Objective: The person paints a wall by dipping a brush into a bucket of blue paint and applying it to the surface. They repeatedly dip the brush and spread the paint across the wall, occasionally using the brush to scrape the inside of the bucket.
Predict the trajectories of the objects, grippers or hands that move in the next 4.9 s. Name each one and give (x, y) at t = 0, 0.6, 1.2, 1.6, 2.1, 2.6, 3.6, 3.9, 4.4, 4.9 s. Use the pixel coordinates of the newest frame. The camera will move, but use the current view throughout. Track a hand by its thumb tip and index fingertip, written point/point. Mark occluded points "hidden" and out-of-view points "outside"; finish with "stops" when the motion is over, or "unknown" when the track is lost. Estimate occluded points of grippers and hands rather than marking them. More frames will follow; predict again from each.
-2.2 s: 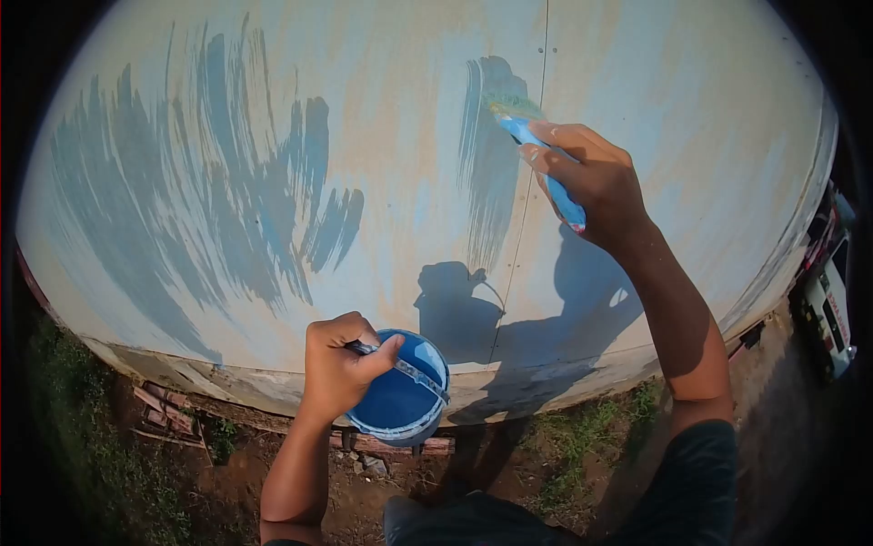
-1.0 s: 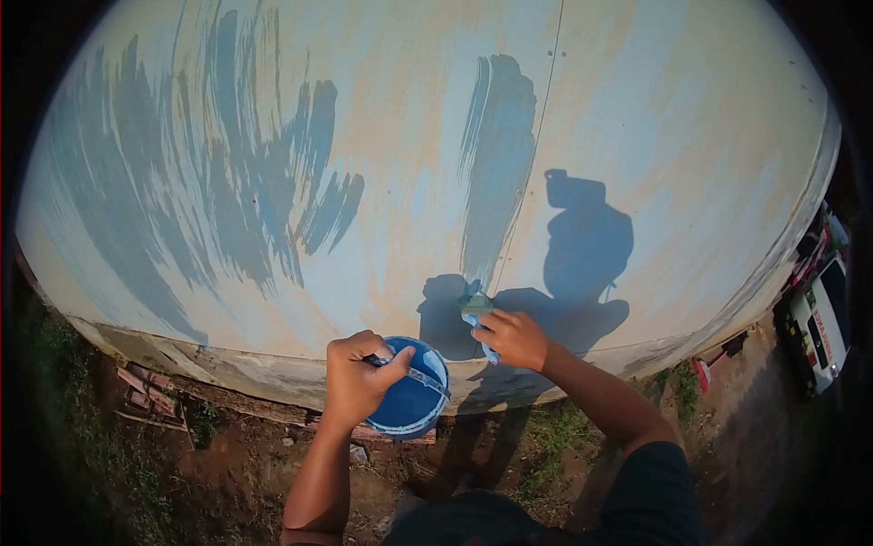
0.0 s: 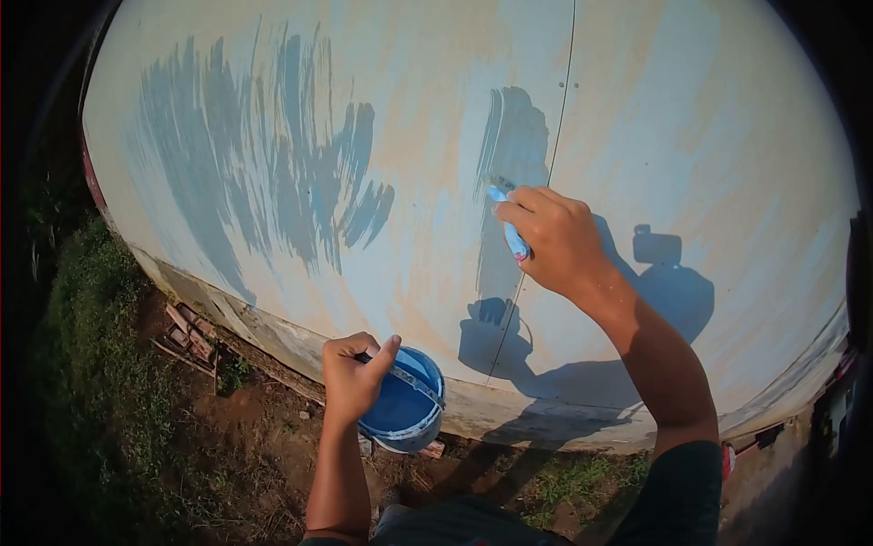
paint bucket: (402, 401) (369, 393) (349, 387) (328, 386) (317, 386) (307, 373) (298, 398) (298, 403) (306, 402) (298, 363)
blue-handled paintbrush: (506, 214) (463, 289) (429, 307) (442, 155) (439, 336) (382, 296) (338, 340) (329, 349) (368, 354) (367, 286)
left hand: (394, 340)/(374, 370) (366, 326)/(348, 358) (338, 325)/(325, 356) (313, 328)/(303, 356) (298, 326)/(288, 356) (297, 321)/(286, 345) (301, 338)/(295, 358) (299, 341)/(293, 361) (305, 340)/(296, 359) (310, 262)/(298, 290)
right hand: (520, 234)/(505, 216) (475, 309)/(465, 296) (438, 321)/(430, 314) (450, 178)/(433, 161) (445, 353)/(435, 342) (382, 285)/(389, 282) (326, 371)/(339, 369) (318, 358)/(331, 359) (389, 334)/(386, 336) (381, 299)/(381, 278)

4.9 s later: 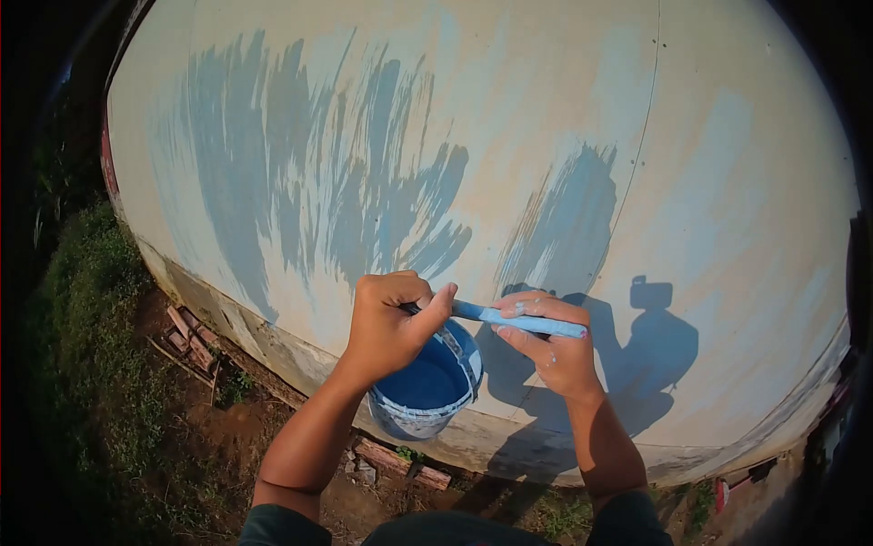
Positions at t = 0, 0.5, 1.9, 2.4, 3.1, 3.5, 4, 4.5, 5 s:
paint bucket: (423, 382) (510, 282) (515, 274) (529, 261) (518, 268) (517, 266) (498, 272) (453, 293) (337, 294)
blue-handled paintbrush: (494, 315) (621, 175) (625, 86) (678, 7) (658, 17) (606, 204) (539, 175) (562, 84) (521, 111)
left hand: (448, 290)/(427, 315) (546, 107)/(501, 154) (579, 62)/(520, 95) (603, 68)/(538, 93) (576, 81)/(514, 106) (563, 81)/(494, 109) (515, 101)/(458, 138) (475, 129)/(418, 174) (384, 145)/(326, 189)
right hand: (505, 327)/(508, 310) (618, 194)/(623, 170) (635, 102)/(634, 101) (686, 17)/(680, 12) (658, 35)/(657, 28) (611, 214)/(617, 209) (535, 199)/(547, 194) (566, 95)/(568, 93) (527, 121)/(528, 118)

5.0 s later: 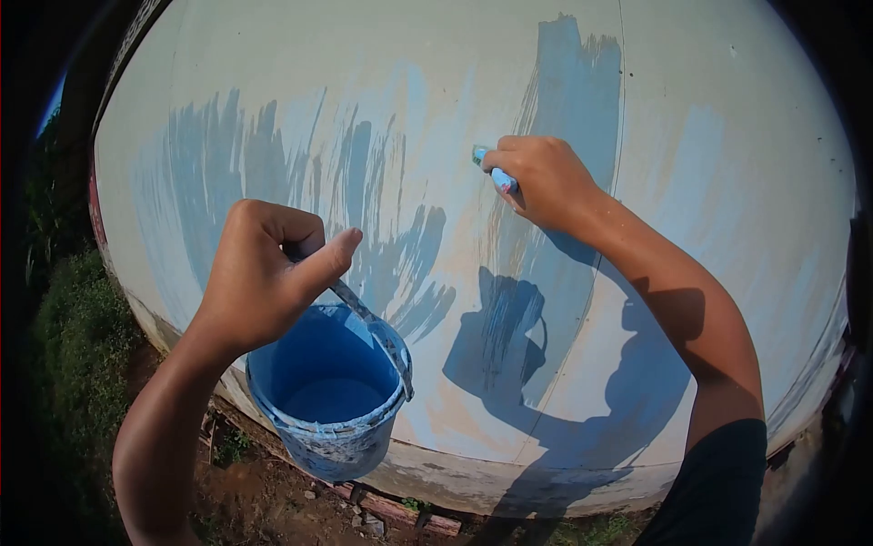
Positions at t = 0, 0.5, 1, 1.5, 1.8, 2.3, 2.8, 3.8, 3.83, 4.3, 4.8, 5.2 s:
paint bucket: (329, 390) (260, 396) (254, 395) (255, 397) (246, 400) (266, 423) (269, 426) (276, 431) (275, 430) (273, 433) (283, 435) (281, 442)
blue-handled paintbrush: (495, 171) (451, 293) (439, 356) (460, 280) (469, 315) (464, 355) (499, 247) (401, 327) (407, 314) (410, 314) (413, 262) (351, 388)
left hand: (358, 239)/(306, 284) (279, 275)/(241, 307) (270, 296)/(251, 321) (270, 316)/(257, 337) (261, 329)/(242, 349) (272, 358)/(254, 376) (287, 367)/(268, 384) (286, 371)/(269, 387) (284, 371)/(267, 387) (287, 373)/(272, 389) (286, 376)/(273, 394) (286, 397)/(275, 413)
right hand: (502, 181)/(502, 177) (462, 305)/(454, 291) (451, 360)/(443, 353) (464, 298)/(458, 292) (476, 333)/(468, 323) (470, 376)/(460, 365) (496, 267)/(489, 252) (404, 341)/(399, 331) (410, 327)/(405, 317) (414, 331)/(403, 323) (421, 275)/(406, 265) (353, 378)/(355, 376)

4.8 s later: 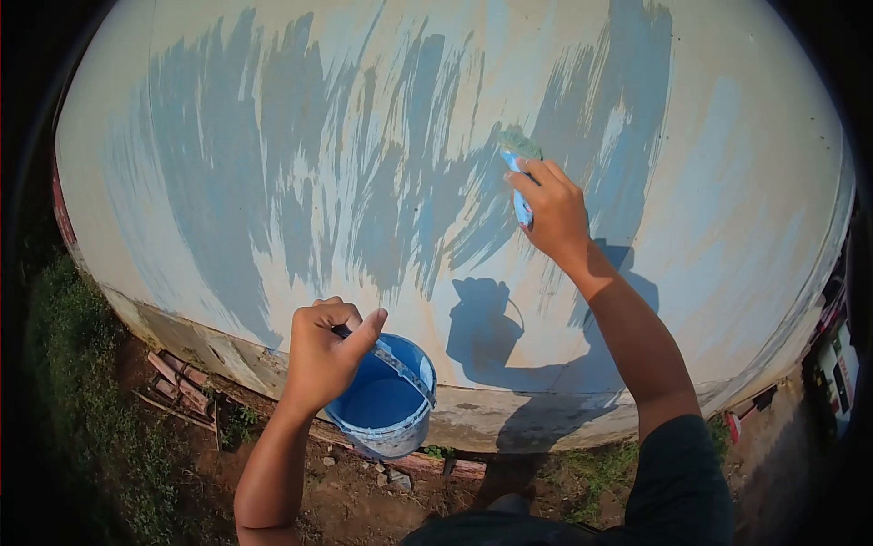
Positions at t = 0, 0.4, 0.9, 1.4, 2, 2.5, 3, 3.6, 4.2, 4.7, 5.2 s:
paint bucket: (383, 396) (366, 408) (357, 439) (371, 450) (372, 446) (383, 450) (401, 448) (420, 431) (413, 445) (431, 443) (428, 448)
blue-handled paintbrush: (518, 172) (444, 321) (382, 399) (385, 413) (387, 409) (409, 417) (439, 412) (492, 360) (502, 366) (508, 360) (520, 325)
left hand: (379, 317)/(358, 345) (364, 347)/(349, 373) (356, 381)/(346, 402) (364, 391)/(359, 413) (361, 389)/(354, 411) (363, 398)/(359, 420) (375, 399)/(372, 423) (403, 390)/(397, 415) (400, 410)/(395, 433) (416, 409)/(409, 433) (415, 413)/(410, 435)
right hand: (524, 186)/(513, 174) (449, 308)/(446, 307) (372, 404)/(380, 395) (382, 413)/(389, 416) (379, 407)/(387, 405) (427, 386)/(424, 398) (455, 401)/(456, 398) (498, 371)/(494, 359) (505, 378)/(502, 370) (511, 369)/(511, 361) (517, 351)/(511, 339)

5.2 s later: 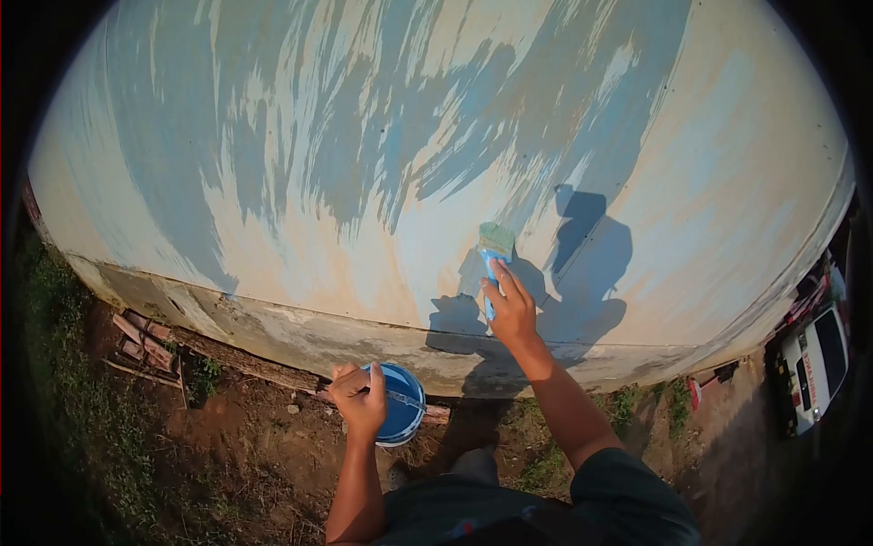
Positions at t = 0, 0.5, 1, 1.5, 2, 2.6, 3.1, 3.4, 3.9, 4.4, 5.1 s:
paint bucket: (391, 404) (392, 406) (400, 402) (423, 394) (437, 403) (472, 411) (484, 425) (480, 426) (487, 430) (491, 417) (483, 440)
blue-handled paintbrush: (494, 266) (469, 337) (480, 334) (494, 336) (518, 316) (523, 339) (554, 304) (517, 344) (547, 309) (549, 288) (537, 287)
left hand: (376, 364)/(371, 389) (378, 370)/(374, 395) (390, 370)/(385, 394) (416, 375)/(409, 397) (430, 383)/(422, 406) (459, 397)/(455, 419) (468, 408)/(467, 431) (465, 413)/(466, 433) (472, 412)/(472, 433) (477, 404)/(477, 428) (465, 421)/(466, 442)
right hand: (490, 295)/(484, 281) (474, 356)/(463, 346) (485, 350)/(480, 339) (496, 358)/(491, 345) (518, 341)/(515, 329) (528, 360)/(523, 350) (552, 328)/(551, 321) (516, 362)/(513, 356) (545, 333)/(544, 327) (546, 312)/(544, 304) (539, 306)/(537, 296)

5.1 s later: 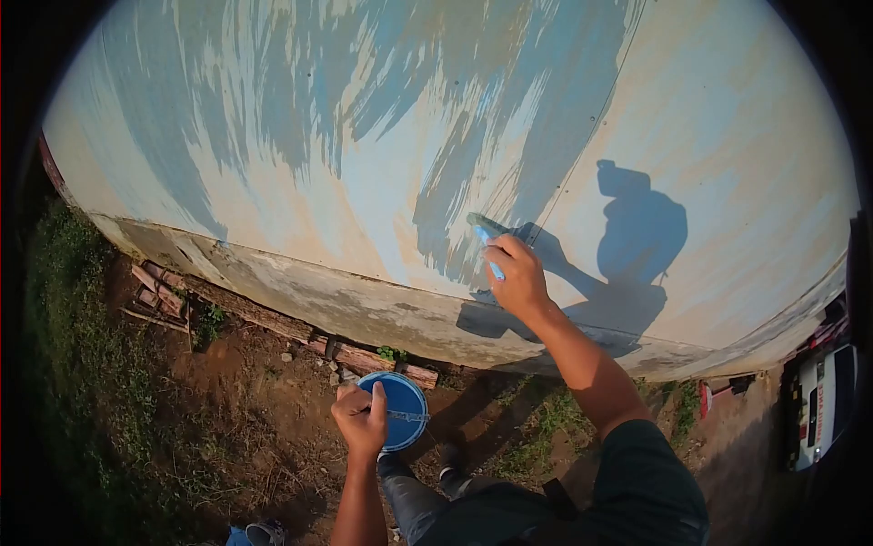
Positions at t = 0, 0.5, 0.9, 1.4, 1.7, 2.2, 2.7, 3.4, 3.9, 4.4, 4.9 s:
paint bucket: (394, 411) (378, 404) (376, 414) (360, 402) (339, 389) (306, 354) (293, 346) (281, 342) (277, 341) (275, 356) (239, 320)
blue-handled paintbrush: (487, 242) (450, 292) (448, 238) (440, 287) (440, 180) (393, 286) (392, 218) (393, 207) (397, 252) (486, 133) (313, 244)
left hand: (376, 384)/(375, 409) (367, 382)/(364, 407) (361, 389)/(360, 413) (349, 376)/(347, 400) (322, 348)/(318, 374) (301, 336)/(292, 360) (287, 317)/(276, 341) (273, 305)/(267, 329) (268, 302)/(263, 327) (268, 306)/(263, 331) (225, 265)/(219, 297)
right hand: (490, 266)/(484, 253) (450, 313)/(447, 310) (458, 269)/(442, 243) (443, 305)/(437, 294) (445, 209)/(437, 192) (392, 307)/(388, 296) (389, 247)/(386, 237) (397, 234)/(387, 218) (399, 272)/(388, 259) (478, 160)/(478, 144) (329, 221)/(332, 221)

